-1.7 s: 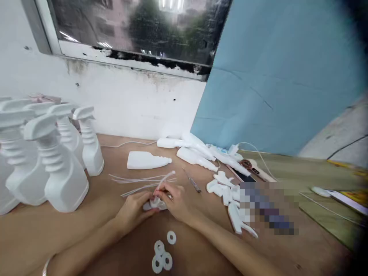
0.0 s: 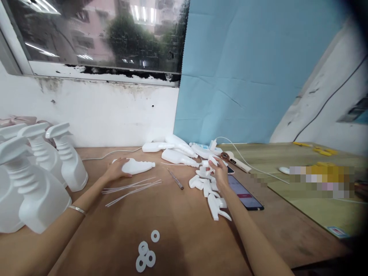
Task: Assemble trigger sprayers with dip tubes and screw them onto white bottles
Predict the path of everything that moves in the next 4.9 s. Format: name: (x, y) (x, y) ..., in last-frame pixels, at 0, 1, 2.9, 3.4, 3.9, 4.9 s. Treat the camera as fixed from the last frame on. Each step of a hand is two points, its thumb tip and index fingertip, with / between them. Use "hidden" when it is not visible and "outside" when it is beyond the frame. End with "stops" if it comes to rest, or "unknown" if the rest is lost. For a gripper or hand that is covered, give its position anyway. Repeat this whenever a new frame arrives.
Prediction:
white plastic bottle: (137, 166) (135, 167) (142, 190) (141, 183) (133, 182) (132, 192)
white trigger sprayer head: hidden (204, 164) (188, 176) (186, 178) (179, 182) (175, 185)
left hand: (132, 174)/(129, 160) (129, 175)/(128, 159) (122, 180)/(124, 187) (120, 182)/(121, 177) unknown

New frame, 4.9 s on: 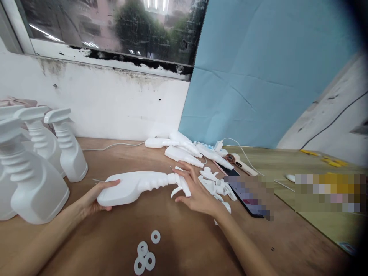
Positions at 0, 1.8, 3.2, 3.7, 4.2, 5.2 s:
white plastic bottle: (133, 188) (131, 179) (84, 157) (85, 153) stops
white trigger sprayer head: (182, 185) (175, 145) (85, 118) (79, 118) stops
white trigger sprayer head: hidden hidden hidden (204, 173) (204, 173) (148, 192)
white ring gasket: (156, 237) (156, 237) (156, 237) (156, 237) (156, 237) (132, 195)
left hand: (122, 181)/(123, 185) (118, 179)/(129, 181) (118, 188)/(121, 175) (122, 191)/(124, 186) (129, 199)/(138, 192) (133, 194)/(135, 193)
right hand: (177, 195)/(173, 171) (155, 165)/(159, 139) (75, 146)/(89, 138) (74, 162)/(99, 143) (202, 174)/(198, 168) (151, 200)/(150, 188)

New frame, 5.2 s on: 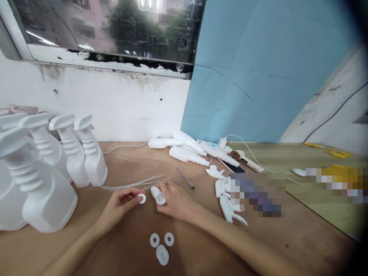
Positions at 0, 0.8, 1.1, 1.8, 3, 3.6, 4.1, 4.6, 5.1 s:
white trigger sprayer head: (158, 195) (154, 208) (149, 207) (145, 206) (149, 209) (148, 209) (145, 209) stops
white ring gasket: (141, 199) (145, 206) (142, 206) (145, 201) hidden hidden hidden hidden hidden
translucent dip tube: hidden hidden hidden hidden (134, 190) (154, 162) (158, 163) (159, 166) (162, 181)
left hand: (144, 198)/(146, 197) (145, 201)/(143, 199) (146, 205)/(143, 205) (145, 210)/(144, 207) (145, 212)/(147, 207) (146, 212)/(145, 206) (147, 211)/(143, 207) (148, 212)/(142, 209) (148, 211)/(145, 207)
right hand: (161, 203)/(159, 190) (147, 213)/(146, 204) (150, 211)/(146, 203) (149, 210)/(145, 206) (159, 185)/(159, 187) (144, 192)/(148, 191) (143, 195)/(146, 195) (145, 200)/(146, 202) (147, 199)/(146, 203)

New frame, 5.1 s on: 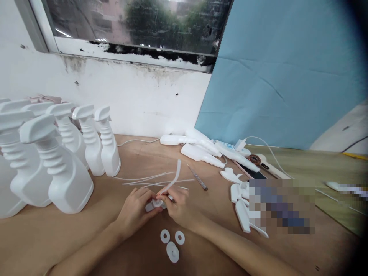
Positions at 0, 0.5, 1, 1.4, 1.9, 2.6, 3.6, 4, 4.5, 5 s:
white plastic bottle: (173, 140) (173, 140) (173, 140) (173, 133) outside (188, 149) (185, 174) stops
white trigger sprayer head: (156, 204) (157, 206) (162, 205) (163, 203) (162, 204) (144, 194) (139, 189) stops
translucent dip tube: (175, 179) (147, 163) (159, 168) (162, 167) (162, 164) hidden hidden hidden hidden hidden
left hand: (161, 207)/(157, 202) (160, 205)/(158, 201) (159, 207)/(159, 203) (159, 207)/(160, 201) (158, 208)/(160, 202) (144, 179)/(144, 178) (146, 179)/(146, 183) (150, 185)/(147, 180) stops
right hand: (161, 195)/(159, 198) (156, 196)/(156, 199) (183, 146)/(180, 137) (175, 138)/(178, 131) (241, 29)/(221, 44) (186, 159)/(188, 152) (183, 185)/(182, 182) stops

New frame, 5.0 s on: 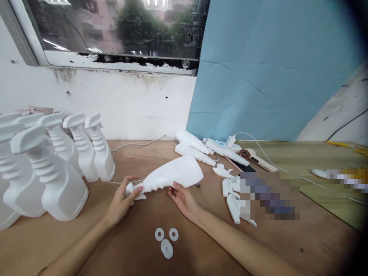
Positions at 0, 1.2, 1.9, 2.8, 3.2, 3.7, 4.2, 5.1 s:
white plastic bottle: (175, 173) (183, 177) (156, 202) (82, 199) (88, 198) (88, 181) (84, 180) (84, 180)
white trigger sprayer head: (133, 192) (131, 185) (94, 184) (70, 147) (83, 144) (72, 137) (63, 136) (63, 136)
white trigger sprayer head: (222, 171) (222, 171) (222, 171) (222, 171) (222, 171) (222, 171) (222, 169) (158, 207)
white ring gasket: (159, 234) (159, 234) (159, 234) (159, 234) (159, 234) (159, 234) (159, 234) (155, 204)
left hand: (141, 188)/(139, 179) (130, 186)/(144, 179) (143, 184)/(133, 157) (99, 164)/(87, 147) (99, 170)/(85, 157) (97, 166)/(57, 146) (124, 204)/(131, 191) (156, 198)/(157, 199)
right hand: (174, 183)/(174, 181) (188, 178)/(183, 181) (173, 201)/(151, 203) (136, 196)/(133, 180) (165, 193)/(160, 175) (229, 170)/(233, 171) (219, 170)/(228, 170) (156, 209)/(158, 204)

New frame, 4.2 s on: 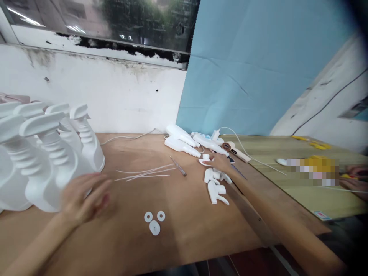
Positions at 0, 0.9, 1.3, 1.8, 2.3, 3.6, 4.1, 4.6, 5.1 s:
white trigger sprayer head: (206, 160) (148, 194) (145, 194) (143, 194) (144, 194) (149, 196) (148, 195) stops
white ring gasket: (148, 217) (145, 191) (144, 190) (144, 189) (145, 190) hidden hidden hidden hidden
translucent dip tube: hidden hidden hidden hidden (144, 177) (144, 177) (166, 154) (168, 158) (169, 158)
left hand: (115, 192)/(122, 180) (145, 186)/(147, 187) (146, 194)/(144, 192) (144, 196)/(144, 194) stops
right hand: (204, 161)/(211, 161) (146, 196)/(148, 192) (146, 199)/(146, 189) (144, 201)/(145, 193) (145, 201)/(147, 196) (160, 176)/(160, 177) (150, 176)/(150, 174) (147, 183)/(147, 184) (147, 182)/(147, 184)

